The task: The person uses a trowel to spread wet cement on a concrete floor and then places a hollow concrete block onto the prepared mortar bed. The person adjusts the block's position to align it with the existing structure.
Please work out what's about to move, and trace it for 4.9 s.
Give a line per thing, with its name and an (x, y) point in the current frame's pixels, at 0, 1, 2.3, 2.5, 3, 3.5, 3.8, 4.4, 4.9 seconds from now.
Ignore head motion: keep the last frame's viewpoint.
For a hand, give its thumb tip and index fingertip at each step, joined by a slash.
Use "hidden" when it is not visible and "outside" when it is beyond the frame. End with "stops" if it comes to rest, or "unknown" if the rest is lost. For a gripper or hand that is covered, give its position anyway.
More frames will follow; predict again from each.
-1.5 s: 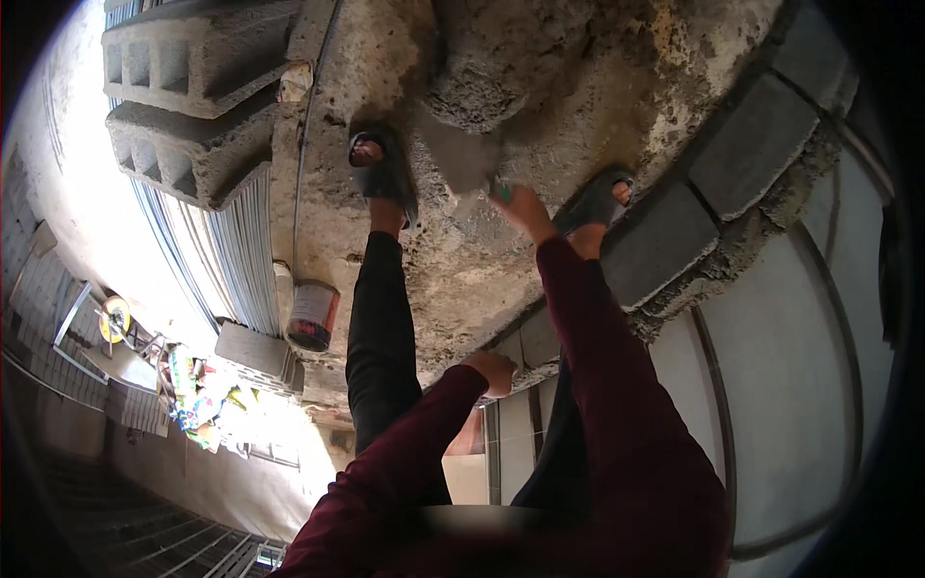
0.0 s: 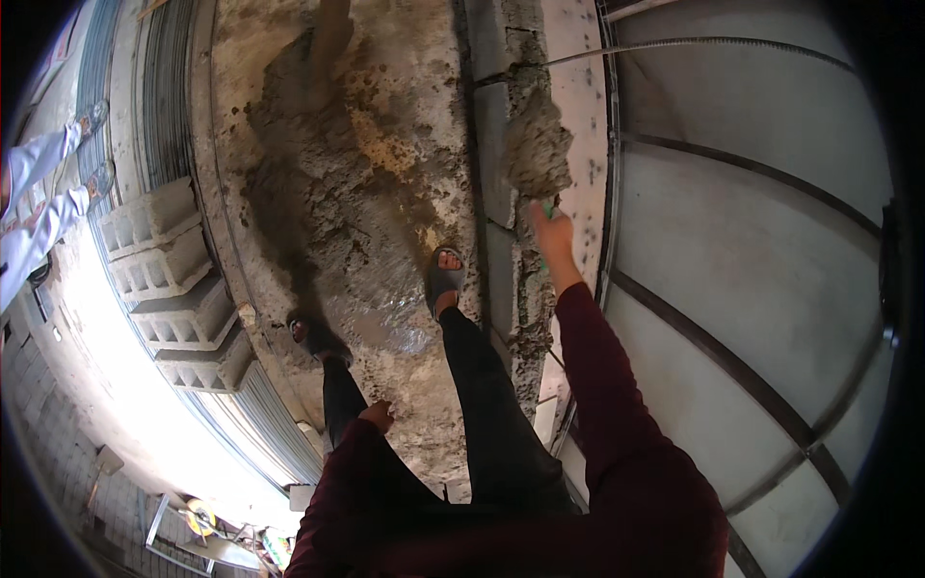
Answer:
steel trowel with green handle: (541, 166) (567, 61) (393, 306) (386, 304) (440, 317) (377, 400) (393, 387) (501, 257) (483, 276)
red and white paint can: (339, 449) (339, 449) (339, 449) (339, 449) (339, 449) (335, 453) (326, 437) (299, 304) (301, 271)
left hand: (393, 415)/(392, 405) (427, 404)/(423, 402) (361, 413)/(353, 405) (369, 456)/(363, 452) (357, 446)/(350, 448) (343, 445)/(343, 448) (331, 441)/(327, 438) (317, 298)/(299, 303) (313, 221)/(291, 225)
right hand: (534, 204)/(541, 227) (552, 86)/(562, 88) (416, 321)/(421, 324) (418, 314)/(431, 317) (456, 329)/(472, 330) (409, 418)/(413, 416) (430, 413)/(438, 410) (524, 315)/(528, 314) (492, 334)/(491, 330)

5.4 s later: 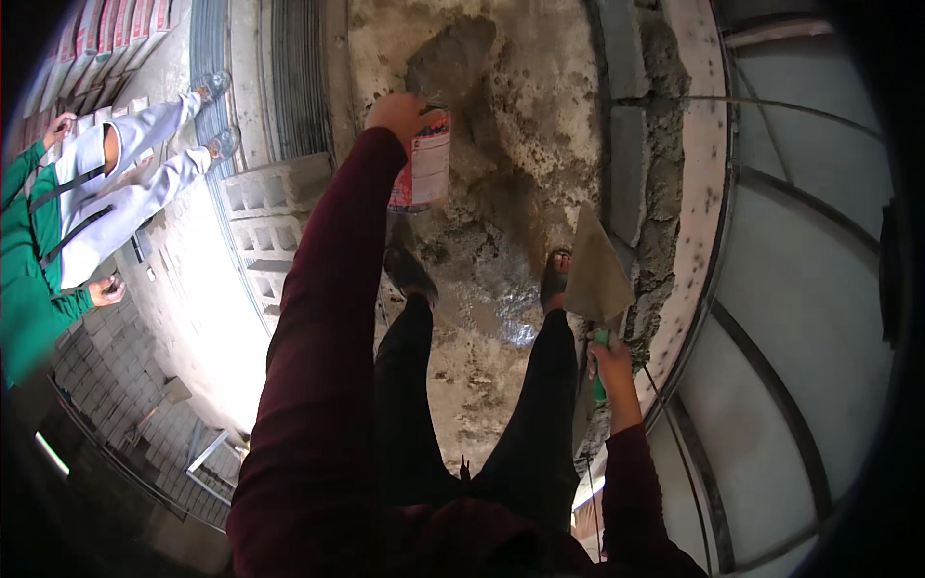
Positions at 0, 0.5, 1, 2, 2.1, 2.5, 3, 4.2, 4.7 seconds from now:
steel trowel with green handle: (597, 282) (628, 276) (678, 173) (625, 91) (551, 68) outside outside (403, 93) (451, 50)
red and white paint can: (422, 156) (215, 119) (148, 177) hidden hidden hidden hidden hidden hidden
left hand: (440, 123)/(410, 124) (225, 154)/(216, 139) (144, 200)/(131, 199) unknown
right hand: (590, 343)/(591, 343) (614, 347)/(618, 349) (685, 237)/(684, 243) (581, 99)/(577, 104) (497, 67)/(488, 72) outside outside (421, 62)/(411, 54) (451, 13)/(438, 13)

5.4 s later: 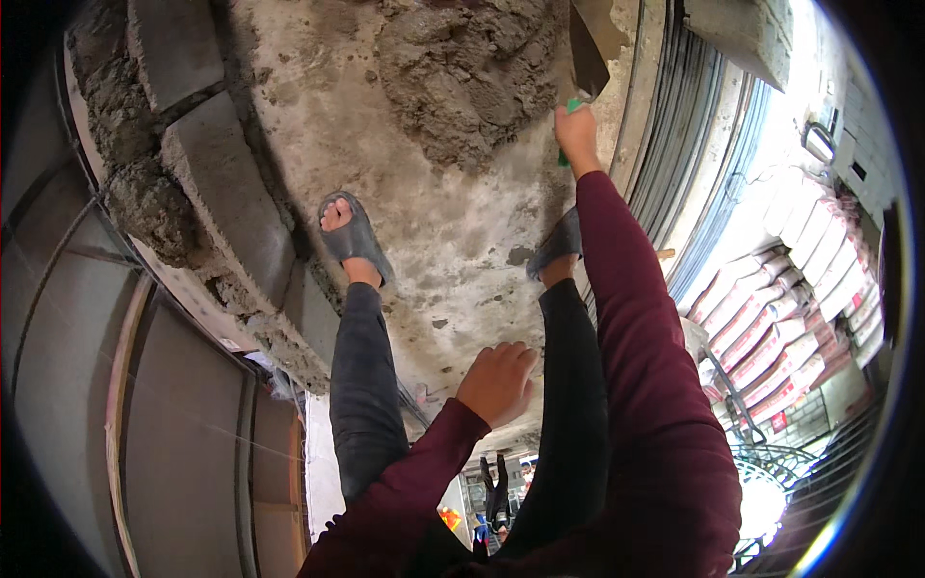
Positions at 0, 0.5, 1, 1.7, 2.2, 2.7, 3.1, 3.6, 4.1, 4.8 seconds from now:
steel trowel with green handle: (585, 65) (547, 98) (537, 177) (536, 94) (497, 192) (520, 81) (388, 153) (470, 33) (529, 48) (534, 118)
left hand: (525, 378)/(529, 365) (520, 385)/(525, 371) (512, 392)/(516, 379) (531, 383)/(533, 373) (537, 385)/(539, 374) (541, 383)/(543, 374) (546, 384)/(550, 369) (542, 386)/(547, 376) (550, 387)/(554, 374) (545, 381)/(545, 372)
right hand: (561, 105)/(572, 112) (513, 151)/(522, 157) (510, 216)/(511, 223) (522, 143)/(537, 145) (523, 220)/(540, 216) (538, 119)/(553, 143) (408, 188)/(428, 190) (478, 60)/(465, 83) (546, 88)/(573, 100) (561, 157)/(582, 181)

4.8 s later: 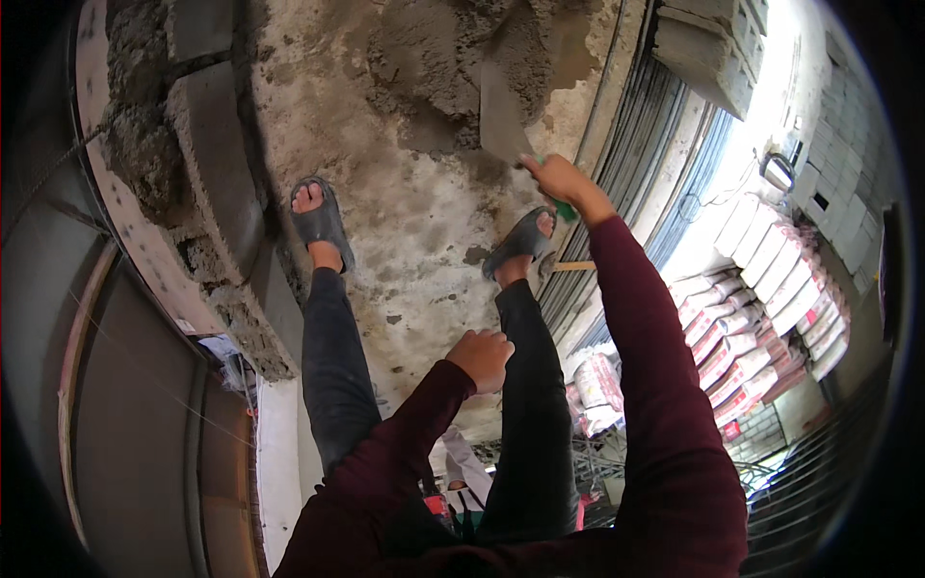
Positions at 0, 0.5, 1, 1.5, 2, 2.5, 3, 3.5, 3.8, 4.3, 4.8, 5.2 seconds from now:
steel trowel with green handle: (504, 123) (560, 68) (526, 158) (521, 116) (508, 209) (506, 106) (384, 153) (477, 49) (512, 90) (531, 89) (578, 131) (581, 90)
right hand: (526, 159)/(542, 183) (553, 110)/(560, 124) (506, 206)/(513, 213) (485, 151)/(489, 162) (531, 239)/(543, 228) (533, 127)/(552, 130) (404, 188)/(420, 189) (475, 80)/(462, 96) (522, 121)/(513, 141) (540, 135)/(546, 156) (579, 177)/(585, 185) (544, 120)/(553, 130)

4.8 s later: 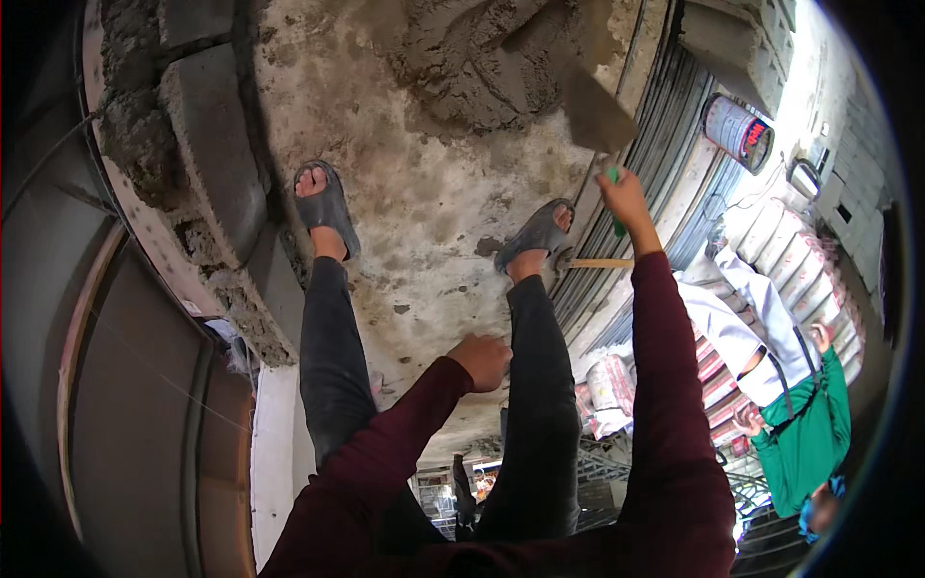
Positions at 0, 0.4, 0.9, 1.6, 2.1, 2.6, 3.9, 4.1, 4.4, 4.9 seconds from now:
steel trowel with green handle: (598, 118) (602, 75) (570, 109) (519, 94) (449, 73) (231, 227) (471, 192) (456, 95) (500, 74) (511, 121)
left hand: (493, 368)/(494, 366) (492, 370)/(491, 368) (494, 371)/(494, 369) (489, 374)/(493, 368) (459, 359)/(460, 344) (457, 401)/(461, 379) (481, 433)/(484, 427) (480, 433)/(483, 428) (479, 431)/(480, 426) (531, 383)/(535, 373)
right hand: (598, 167)/(604, 178) (562, 106)/(572, 117) (536, 155)/(546, 166) (505, 127)/(513, 137) (454, 138)/(470, 150) (263, 277)/(278, 283) (442, 218)/(442, 222) (447, 107)/(440, 115) (485, 99)/(482, 100) (545, 173)/(550, 178)

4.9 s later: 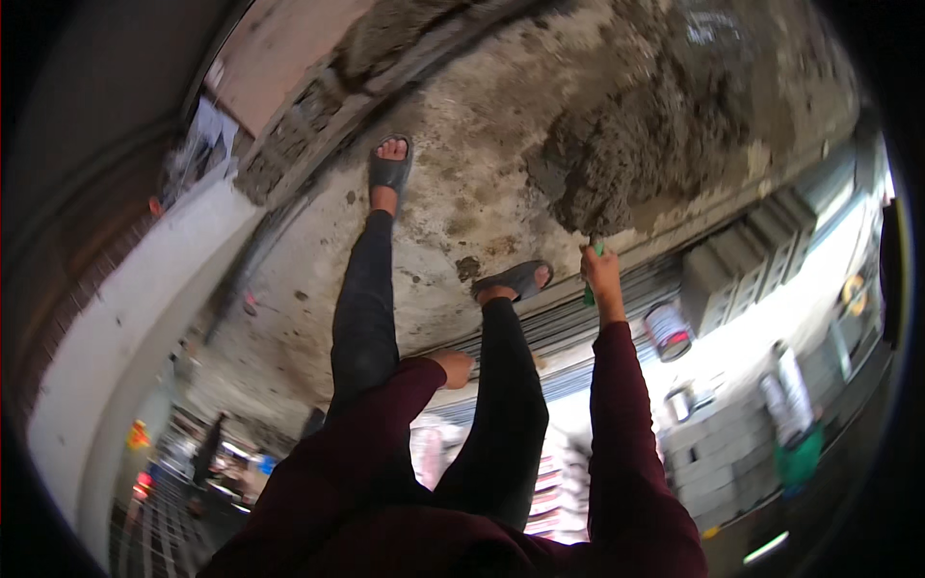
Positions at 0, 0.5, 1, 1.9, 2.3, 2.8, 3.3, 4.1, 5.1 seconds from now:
steel trowel with green handle: (596, 210) (442, 113) (392, 54) outside (371, 18) (359, 102) (473, 91) (334, 151) (582, 243)
left hand: (460, 377)/(462, 373) (497, 372)/(504, 369) (492, 367)/(502, 366) (482, 366)/(491, 366) (484, 364)/(492, 364) (478, 371)/(485, 372) (462, 394)/(469, 391) (436, 397)/(437, 396) (445, 372)/(441, 371)
right hand: (586, 249)/(584, 254) (499, 115)/(508, 103) (428, 38)/(428, 21) outside (403, 46)/(412, 37) (400, 164)/(411, 146) (426, 125)/(432, 138) (334, 216)/(346, 217) (551, 266)/(548, 269)

